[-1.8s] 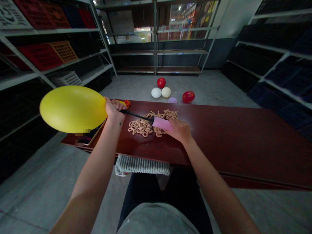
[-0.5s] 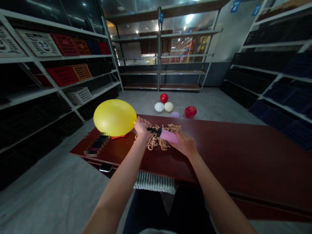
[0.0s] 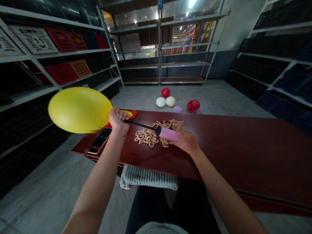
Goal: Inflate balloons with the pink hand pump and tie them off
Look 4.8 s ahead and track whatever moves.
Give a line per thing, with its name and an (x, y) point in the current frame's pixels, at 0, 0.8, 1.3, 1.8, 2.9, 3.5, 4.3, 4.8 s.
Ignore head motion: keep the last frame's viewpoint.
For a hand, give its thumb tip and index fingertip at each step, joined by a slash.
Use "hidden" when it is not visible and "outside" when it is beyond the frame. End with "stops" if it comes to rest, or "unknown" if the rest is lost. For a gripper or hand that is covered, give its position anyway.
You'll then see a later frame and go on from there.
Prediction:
yellow balloon: (80, 110) (128, 92) (109, 109) (71, 109) (100, 99) (93, 106) (110, 94) (97, 105)
pink hand pump: (167, 133) (176, 126) (170, 130) (178, 119) (174, 117) (196, 127) (179, 122) (185, 130)
left hand: (117, 107)/(117, 117) (155, 104)/(158, 114) (140, 112)/(141, 121) (113, 100)/(114, 109) (136, 94)/(135, 103) (125, 97)/(124, 107) (145, 96)/(146, 108) (133, 104)/(132, 112)
right hand: (171, 138)/(174, 131) (177, 132)/(181, 125) (173, 134)/(175, 125) (184, 122)/(184, 114) (181, 123)/(185, 115) (201, 133)/(205, 122) (183, 132)/(191, 122) (190, 137)/(195, 128)

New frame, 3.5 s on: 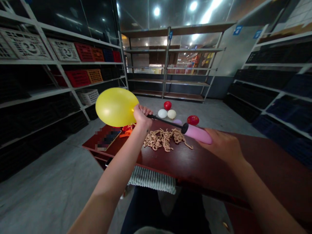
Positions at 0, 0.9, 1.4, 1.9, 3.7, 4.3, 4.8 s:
yellow balloon: (117, 107) (132, 100) (119, 107) (108, 96) (107, 103) (125, 107) (122, 113)
pink hand pump: (195, 133) (182, 128) (186, 136) (190, 133) (186, 131) (178, 124) (182, 131)
left hand: (141, 104)/(140, 111) (157, 105)/(157, 114) (146, 110)/(144, 116) (139, 102)/(140, 111) (142, 98)/(145, 109) (153, 105)/(155, 115) (150, 113)/(148, 119)
right hand: (199, 139)/(203, 131) (185, 138)/(192, 130) (190, 143)/(194, 136) unknown

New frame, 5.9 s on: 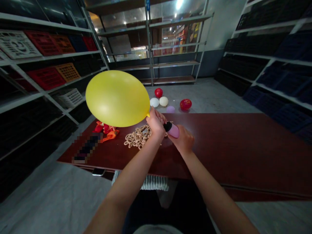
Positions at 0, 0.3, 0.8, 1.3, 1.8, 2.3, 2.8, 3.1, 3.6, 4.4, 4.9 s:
yellow balloon: (117, 98) (126, 97) (99, 114) (50, 105) (119, 73) (99, 99) (68, 110) (44, 97) (119, 82) (107, 115) (63, 92)
pink hand pump: (173, 130) (174, 129) (165, 132) (164, 134) (174, 127) (166, 132) (161, 135) (165, 132) (171, 129) (164, 134) (165, 132)
left hand: (153, 107)/(156, 118) (155, 105)/(158, 116) (134, 111)/(133, 119) (111, 101)/(113, 113) (156, 94)/(159, 110) (144, 107)/(145, 120) (111, 110)/(111, 122) (112, 96)/(116, 113) (151, 100)/(154, 114) (142, 115)/(143, 126) (118, 96)/(120, 110)
right hand: (169, 132)/(174, 127) (171, 131)/(176, 126) (167, 134)/(168, 128) (166, 135)/(167, 128) (170, 130)/(176, 125) (166, 135)/(169, 128) (165, 138)/(165, 132) (167, 135)/(169, 129) (169, 132)/(174, 126) (165, 136)/(167, 129) (165, 135)/(167, 127)

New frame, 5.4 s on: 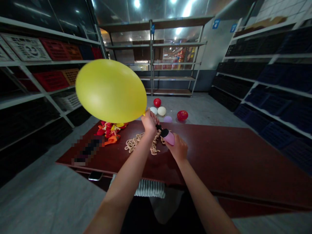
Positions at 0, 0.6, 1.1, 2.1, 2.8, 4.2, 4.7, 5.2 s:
yellow balloon: (111, 91) (115, 106) (102, 61) (113, 95) (94, 72) hidden hidden (170, 109)
pink hand pump: (169, 137) (167, 133) (174, 117) (164, 119) (164, 116) (171, 144) (191, 141) (191, 139)
left hand: (150, 108)/(151, 119) (145, 113)/(145, 121) (138, 82)/(139, 94) (139, 101)/(139, 107) (131, 89)/(132, 96) unknown
right hand: (166, 140)/(172, 134) (169, 140)/(170, 134) (172, 129)/(175, 124) (164, 128)/(168, 122) (164, 125)/(167, 121) (165, 146)/(161, 143) (183, 146)/(177, 140) (164, 136)/(156, 129)

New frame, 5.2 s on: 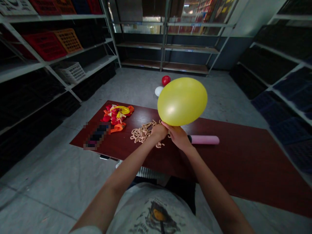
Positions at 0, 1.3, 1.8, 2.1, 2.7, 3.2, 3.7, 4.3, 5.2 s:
yellow balloon: (182, 101) (169, 98) (175, 98) (177, 97) (177, 99) (178, 99) (179, 99) (177, 99) (176, 99)
beige elastic hair tie: hidden hidden hidden hidden hidden (161, 121) (162, 122) (162, 114) (150, 107)
left hand: (165, 129)/(166, 130) (169, 120)/(167, 123) (170, 117)/(167, 118) (170, 122)/(167, 121) (160, 131)/(160, 129) (166, 117)/(165, 113) (164, 116)/(163, 112) (161, 114)/(163, 108) (153, 106)/(155, 105)
right hand: (171, 131)/(163, 122) (170, 120)/(167, 120) (170, 116)/(168, 117) (170, 120)/(168, 120) (175, 117)/(174, 116) (174, 117)/(173, 116) (175, 117)/(174, 116) (174, 117)/(174, 116) (171, 123)/(166, 122)

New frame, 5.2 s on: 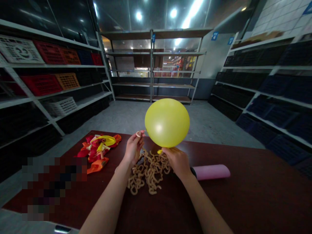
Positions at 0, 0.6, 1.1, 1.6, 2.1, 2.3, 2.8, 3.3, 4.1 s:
yellow balloon: (167, 123) (155, 128) (155, 128) (166, 128) (158, 128) (154, 130) (155, 129) (160, 128) (172, 129)
beige elastic hair tie: (139, 135) (156, 147) (159, 151) hidden hidden hidden hidden (160, 145) hidden
left hand: (142, 132)/(144, 132) (159, 148)/(159, 147) (160, 148)/(160, 146) (164, 151)/(166, 141) (163, 153)/(169, 147) (163, 153)/(168, 149) (164, 153)/(168, 151) (158, 140)/(157, 141) (163, 144)/(163, 145)
right hand: (166, 152)/(160, 152) (156, 153)/(153, 155) (160, 149)/(157, 149) (165, 149)/(163, 146) (163, 151)/(162, 150) (163, 151)/(161, 150) (170, 146)/(165, 147) (167, 146)/(165, 152) unknown

